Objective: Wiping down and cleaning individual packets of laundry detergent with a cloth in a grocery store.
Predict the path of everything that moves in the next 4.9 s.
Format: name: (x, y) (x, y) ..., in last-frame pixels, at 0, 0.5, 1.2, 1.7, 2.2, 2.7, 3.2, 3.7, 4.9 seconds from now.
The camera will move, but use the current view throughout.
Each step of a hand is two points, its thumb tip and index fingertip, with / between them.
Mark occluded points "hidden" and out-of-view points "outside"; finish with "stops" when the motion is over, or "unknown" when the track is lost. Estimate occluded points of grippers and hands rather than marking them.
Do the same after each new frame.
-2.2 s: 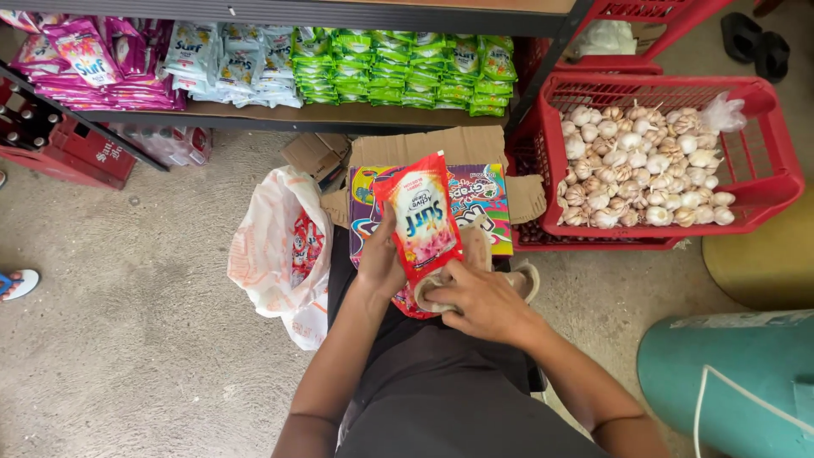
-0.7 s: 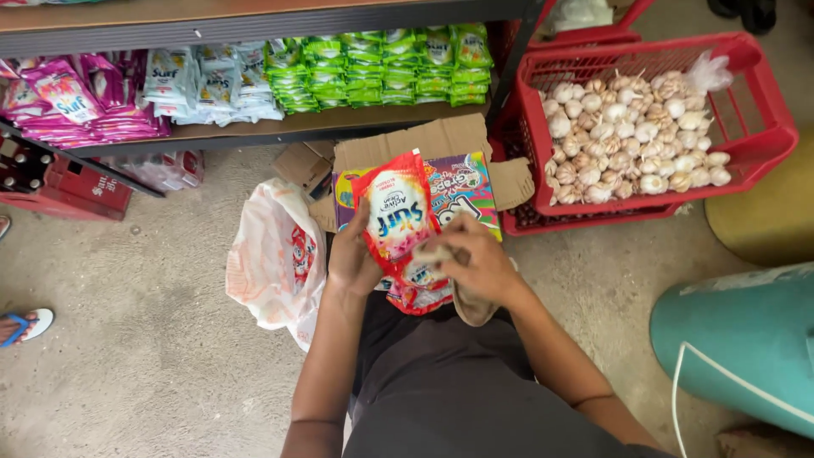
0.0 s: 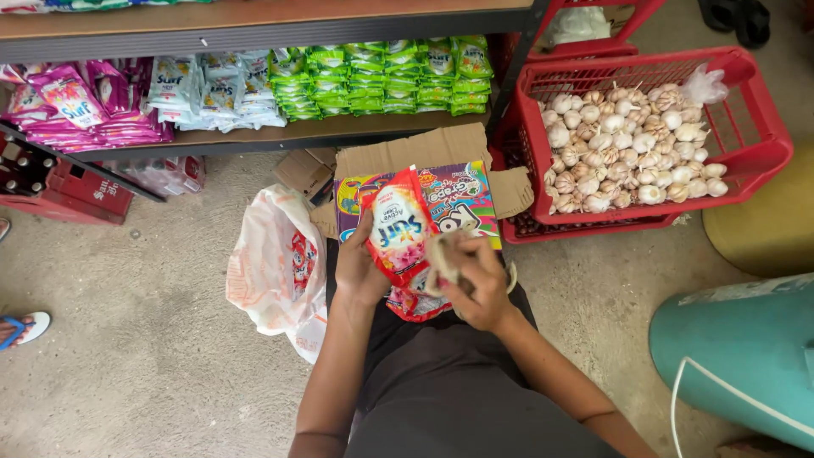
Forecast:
strip of red Surf detergent packets: (402, 234) (403, 234) (412, 243) (410, 245) (413, 244) (421, 252) (422, 252) (419, 244) (382, 215)
beige and brown star-patterned cloth: (448, 261) (463, 262) (464, 258) (453, 263) (455, 262) (475, 254) (473, 253) (471, 259) (470, 237)
left hand: (367, 208)/(396, 204) (366, 211)/(396, 206) (374, 218)/(405, 217) (377, 217)/(408, 217) (384, 213)/(417, 214) (375, 232)/(416, 233) (378, 231)/(418, 232) (375, 221)/(411, 219) (366, 238)/(388, 225)
right hand: (438, 281)/(437, 254) (456, 262)/(457, 234) (453, 236)/(459, 212) (437, 255)/(443, 227) (441, 254)/(448, 227) (466, 210)/(472, 188) (469, 218)/(471, 194) (470, 232)/(472, 211) (512, 177)/(515, 167)

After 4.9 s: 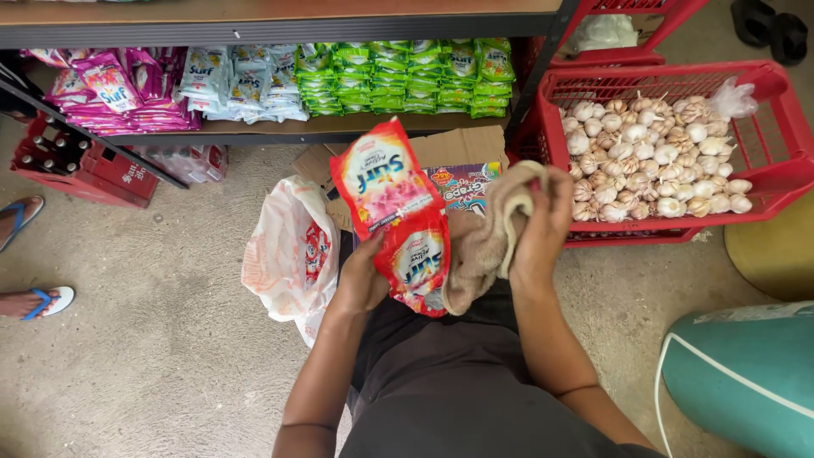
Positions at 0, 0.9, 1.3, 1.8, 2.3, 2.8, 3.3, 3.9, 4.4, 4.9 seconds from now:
strip of red Surf detergent packets: (398, 210) (411, 235) (425, 234) (420, 242) (421, 250) (419, 250) (420, 245) (414, 254) (435, 252) (430, 243)
beige and brown star-patterned cloth: (486, 237) (444, 262) (442, 272) (437, 266) (448, 273) (447, 273) (438, 271) (453, 301) (472, 297) (445, 279)
left hand: (382, 233)/(404, 221) (400, 235)/(429, 229) (377, 225)/(418, 224) (376, 224)/(432, 222) (383, 226)/(431, 223) (386, 226)/(430, 223) (388, 235)/(423, 231) (349, 222)/(407, 214) (419, 282)/(435, 268) (399, 243)/(447, 244)
right hand: (532, 178)/(535, 168) (432, 233)/(434, 229) (405, 288)/(400, 275) (424, 277)/(424, 263) (449, 243)/(453, 228) (448, 247)/(447, 232) (427, 266)/(426, 249) (439, 301)/(431, 272) (461, 289)/(462, 261) (425, 285)/(417, 257)

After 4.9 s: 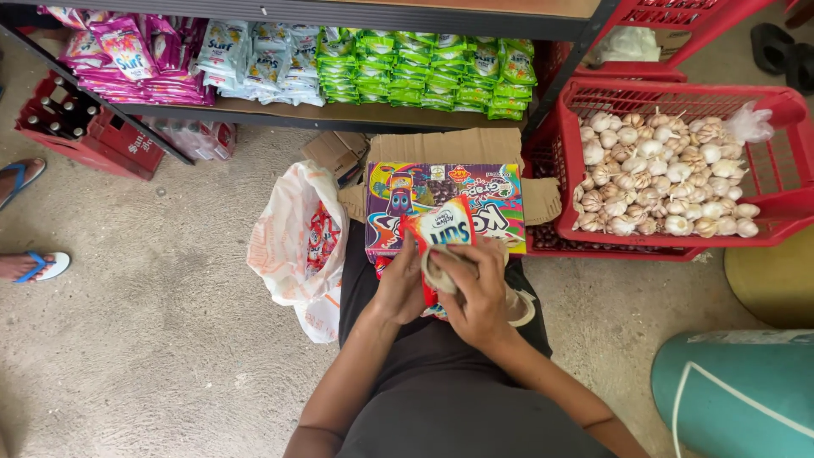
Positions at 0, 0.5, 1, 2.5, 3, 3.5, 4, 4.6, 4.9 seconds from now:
strip of red Surf detergent packets: (440, 238) (441, 235) (430, 230) (426, 248) (432, 251) (442, 255) (418, 208) (462, 241) (458, 243)
beige and brown star-patterned cloth: (455, 274) (459, 266) (479, 267) (488, 273) (490, 258) (503, 248) (482, 288) (502, 293) (503, 291)
left hand: (410, 235)/(457, 240) (412, 237)/(449, 237) (437, 268)/(434, 230) (432, 272)/(423, 243) (436, 285)/(429, 249) (446, 293)/(442, 255) (387, 258)/(414, 187) (451, 249)/(451, 241) (439, 248)/(438, 232)
right hand: (435, 278)/(429, 250) (436, 262)/(438, 239) (474, 269)/(479, 254) (476, 257)/(478, 249) (486, 229)/(489, 208) (504, 220)/(515, 201) (462, 315)/(463, 280) (487, 290)/(489, 263) (490, 283)/(492, 259)

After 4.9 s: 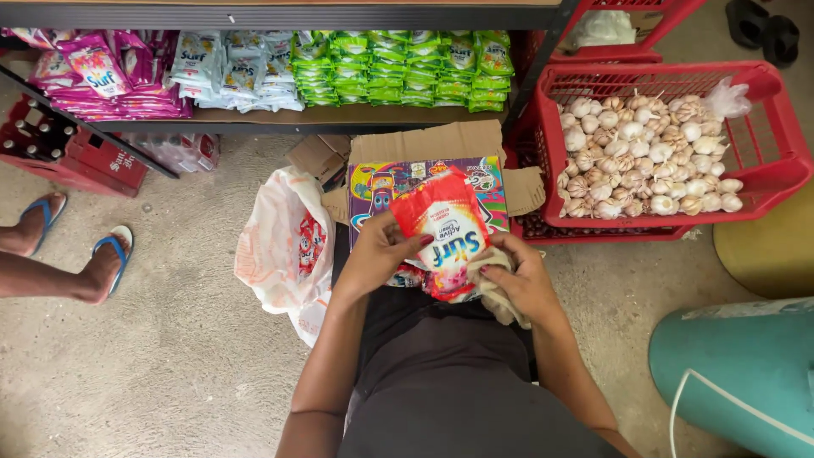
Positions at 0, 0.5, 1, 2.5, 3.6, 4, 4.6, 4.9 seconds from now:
strip of red Surf detergent packets: (445, 237) (458, 219) (452, 229) (440, 221) (440, 198) (438, 212) (433, 213) (426, 216)
beige and brown star-patterned cloth: (493, 282) (515, 270) (531, 248) (481, 231) (483, 253) (487, 227) (484, 262) (475, 262)
left hand: (426, 243)/(424, 227) (439, 269)/(454, 234) (438, 265)/(448, 233) (394, 201)/(431, 186) (376, 202)/(417, 183) (381, 203)/(410, 181) (428, 253)/(430, 206) (427, 259)/(423, 215)
right hand: (479, 275)/(481, 250) (433, 256)/(434, 241) (471, 241)/(468, 214) (454, 182)/(464, 176) (427, 255)/(421, 242) (474, 235)/(475, 214) (467, 255)/(463, 231) (455, 264)/(469, 245)

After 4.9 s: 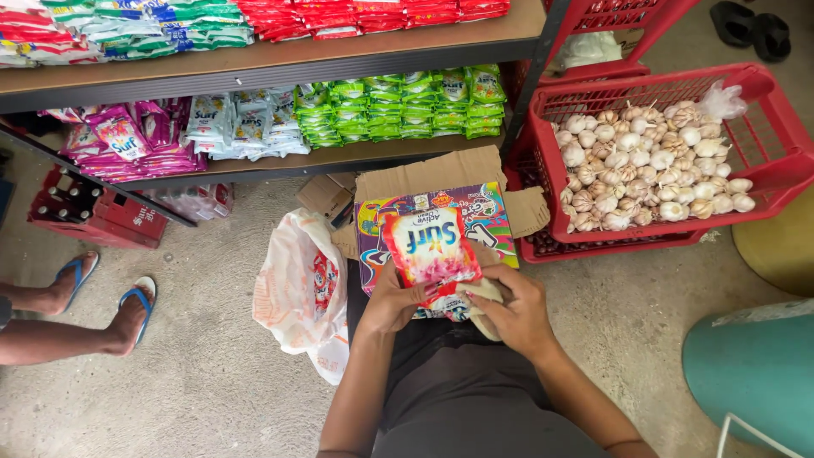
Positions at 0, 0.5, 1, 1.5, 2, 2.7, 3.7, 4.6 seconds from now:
strip of red Surf detergent packets: (432, 254) (431, 276) (431, 273) (437, 267) (443, 277) (450, 276) (442, 285) (438, 250)
beige and brown star-patterned cloth: (483, 295) (490, 316) (493, 314) (488, 302) (507, 286) (502, 296) (485, 295) (502, 322)
left hand: (436, 295)/(430, 253) (421, 284)/(419, 250) (435, 292)/(426, 257) (453, 293)/(436, 259) (457, 302)/(442, 267) (467, 306)/(453, 267) (446, 310)/(448, 275) (319, 214)/(408, 212)
right hand: (464, 299)/(475, 279) (473, 319)/(471, 299) (464, 315)/(469, 310) (474, 280)/(479, 290) (507, 256)/(507, 247) (482, 261)/(477, 254) (471, 278)/(468, 264) (486, 322)/(480, 295)

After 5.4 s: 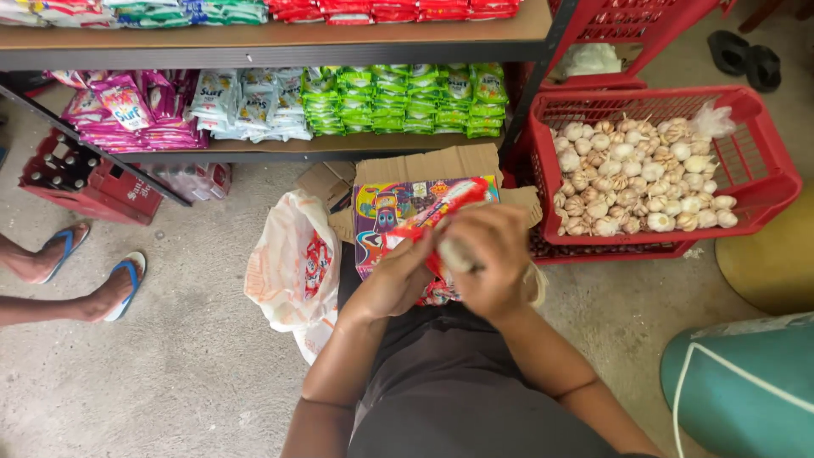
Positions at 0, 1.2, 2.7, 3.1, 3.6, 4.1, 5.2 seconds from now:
strip of red Surf detergent packets: (430, 229) (431, 210) (444, 235) (443, 236) (426, 239) (432, 232) (421, 223)
beige and brown star-patterned cloth: (463, 258) (440, 258) (468, 294) (467, 292) (473, 274) (481, 255) (482, 269)
left hand: (428, 221)/(463, 229) (383, 202)/(456, 199) (418, 229)/(426, 261) (417, 237)/(433, 257) (397, 233)/(451, 227) (362, 225)/(425, 210) (385, 219)/(407, 198)
right hand: (434, 241)/(444, 228) (416, 255)/(419, 247) (455, 249)/(460, 235) (474, 235)/(472, 226) (458, 213)/(501, 198) (436, 285)/(422, 275) (424, 294)/(409, 280)

